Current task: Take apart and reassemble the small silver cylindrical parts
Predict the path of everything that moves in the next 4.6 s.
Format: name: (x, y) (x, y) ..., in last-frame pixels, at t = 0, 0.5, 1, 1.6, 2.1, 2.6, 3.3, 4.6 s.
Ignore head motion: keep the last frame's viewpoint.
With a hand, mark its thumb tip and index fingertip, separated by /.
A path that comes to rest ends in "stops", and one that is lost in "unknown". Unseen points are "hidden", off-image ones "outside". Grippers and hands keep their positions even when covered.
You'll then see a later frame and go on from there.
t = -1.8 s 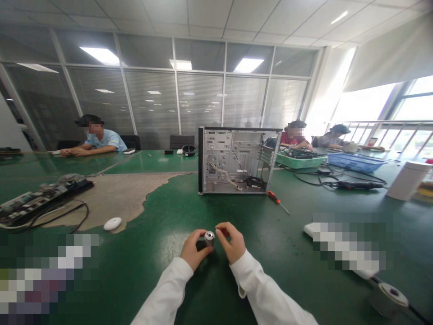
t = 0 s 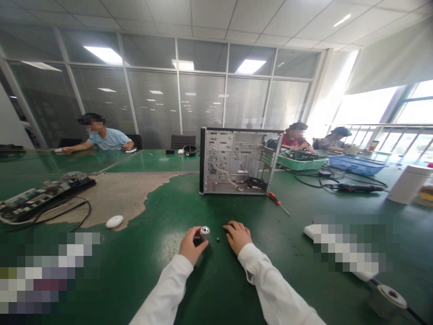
silver metal cylinder: (204, 234) (206, 236) (230, 267) outside (377, 292) (362, 286) stops
silver metal cylinder: (387, 302) (387, 302) (387, 302) (387, 302) (358, 272) (344, 271) stops
left hand: (205, 242)/(204, 230) (199, 245)/(206, 232) (212, 249)/(213, 242) (212, 246)/(213, 241) stops
right hand: (229, 234)/(224, 228) (227, 235)/(222, 222) (230, 275)/(223, 256) outside/(406, 309) (360, 286)/(368, 273) (267, 278)/(257, 258) (246, 260)/(239, 261) (371, 278)/(371, 274)

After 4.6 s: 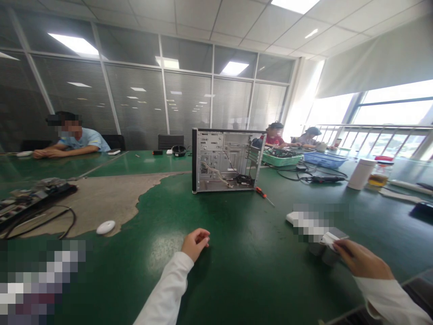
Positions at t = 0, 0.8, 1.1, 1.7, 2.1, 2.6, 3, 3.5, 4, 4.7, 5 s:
silver metal cylinder: (317, 246) (317, 246) (305, 239) (203, 227) (205, 228) (209, 229) (210, 226) stops
left hand: (209, 239)/(210, 236) (209, 240)/(209, 236) (208, 240)/(209, 236) (197, 239)/(199, 224) (197, 240)/(201, 224) (199, 239)/(204, 228) (203, 236)/(203, 226) (207, 231)/(205, 230) (207, 232)/(203, 227) (203, 233)/(206, 226) (207, 235)/(202, 220)
right hand: (336, 248)/(336, 245) (319, 247)/(311, 232) (305, 238)/(299, 231) (204, 236)/(203, 214) (210, 236)/(209, 217) (211, 236)/(206, 224) (212, 226)/(216, 218) (214, 223)/(216, 220) stops

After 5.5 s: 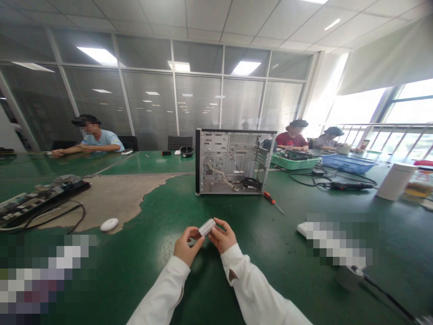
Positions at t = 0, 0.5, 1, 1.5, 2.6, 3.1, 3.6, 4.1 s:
silver metal cylinder: (207, 227) (205, 228) (206, 233) (207, 234) (206, 236) (202, 237) (205, 241) (200, 236)
left hand: (202, 239)/(199, 231) (197, 238)/(198, 229) (202, 239)/(202, 226) (203, 240)/(203, 227) (204, 249)/(203, 237) (204, 245)/(201, 232) (207, 250)/(207, 238) (201, 243)/(200, 232)
right hand: (214, 228)/(215, 220) (212, 229)/(213, 222) (211, 227)/(208, 231) (211, 227)/(207, 231) (216, 244)/(208, 232) (206, 244)/(203, 227) (208, 237)/(205, 237) (215, 240)/(212, 239)

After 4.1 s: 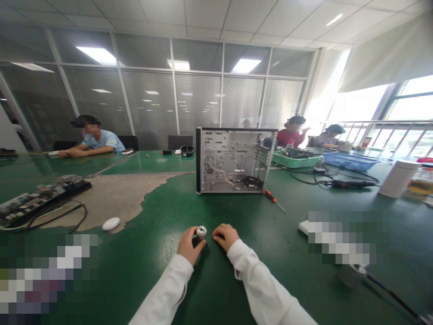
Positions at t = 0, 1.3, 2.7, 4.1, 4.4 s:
silver metal cylinder: (201, 235) (202, 235) hidden (365, 289) (365, 289)
left hand: (202, 241)/(201, 230) (196, 246)/(201, 230) (209, 249)/(214, 244) (206, 247)/(210, 242) (206, 247)/(210, 242)
right hand: (216, 238)/(214, 237) (228, 233)/(221, 229) unknown

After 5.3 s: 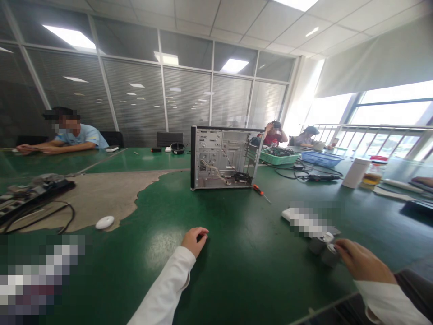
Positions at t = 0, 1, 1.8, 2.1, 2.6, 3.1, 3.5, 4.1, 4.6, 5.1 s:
silver metal cylinder: (319, 243) (319, 243) (277, 232) (221, 229) (200, 227) (204, 225) (207, 224) (207, 225) (206, 223) (207, 221)
left hand: (205, 237)/(209, 233) (206, 238)/(209, 234) (205, 237)/(209, 234) (204, 238)/(207, 226) (199, 237)/(200, 225) (201, 238)/(201, 225) (206, 233)/(202, 222) (202, 223)/(203, 221) (200, 225)/(203, 218) (208, 230)/(204, 217)
right hand: (336, 250)/(336, 247) (331, 251)/(331, 238) (277, 231)/(274, 227) (221, 233)/(216, 221) (204, 234)/(199, 221) (206, 236)/(200, 222) (207, 229)/(208, 217) (211, 223)/(209, 219) (211, 219)/(211, 221) (211, 217)/(214, 224)

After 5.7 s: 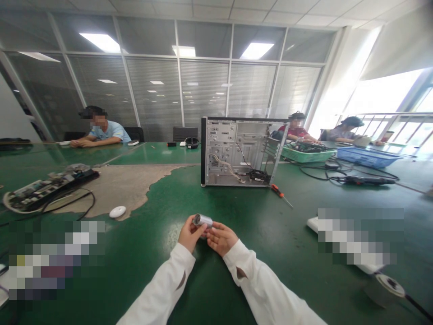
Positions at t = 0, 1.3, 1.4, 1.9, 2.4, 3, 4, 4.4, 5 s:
silver metal cylinder: (203, 221) (211, 229) (215, 223) (210, 229) (210, 229) (210, 231) (210, 234) (210, 234) (206, 230)
tiny dark metal insert: hidden hidden hidden hidden hidden hidden hidden (215, 222) (220, 230)
left hand: (207, 225)/(202, 219) (213, 239)/(214, 220) (215, 240)/(215, 219) (208, 238)/(210, 226) (209, 239)/(212, 223) (213, 242)/(210, 222) (215, 245)/(214, 228) (214, 244)/(213, 230) (210, 237)/(208, 226)
right hand: (212, 229)/(213, 224) (218, 220)/(218, 219) (218, 221)/(222, 215) (212, 236)/(209, 224) (212, 232)/(211, 220) (234, 212)/(233, 215) (213, 232)/(209, 227) (218, 224)/(215, 221) (231, 223)/(227, 216)

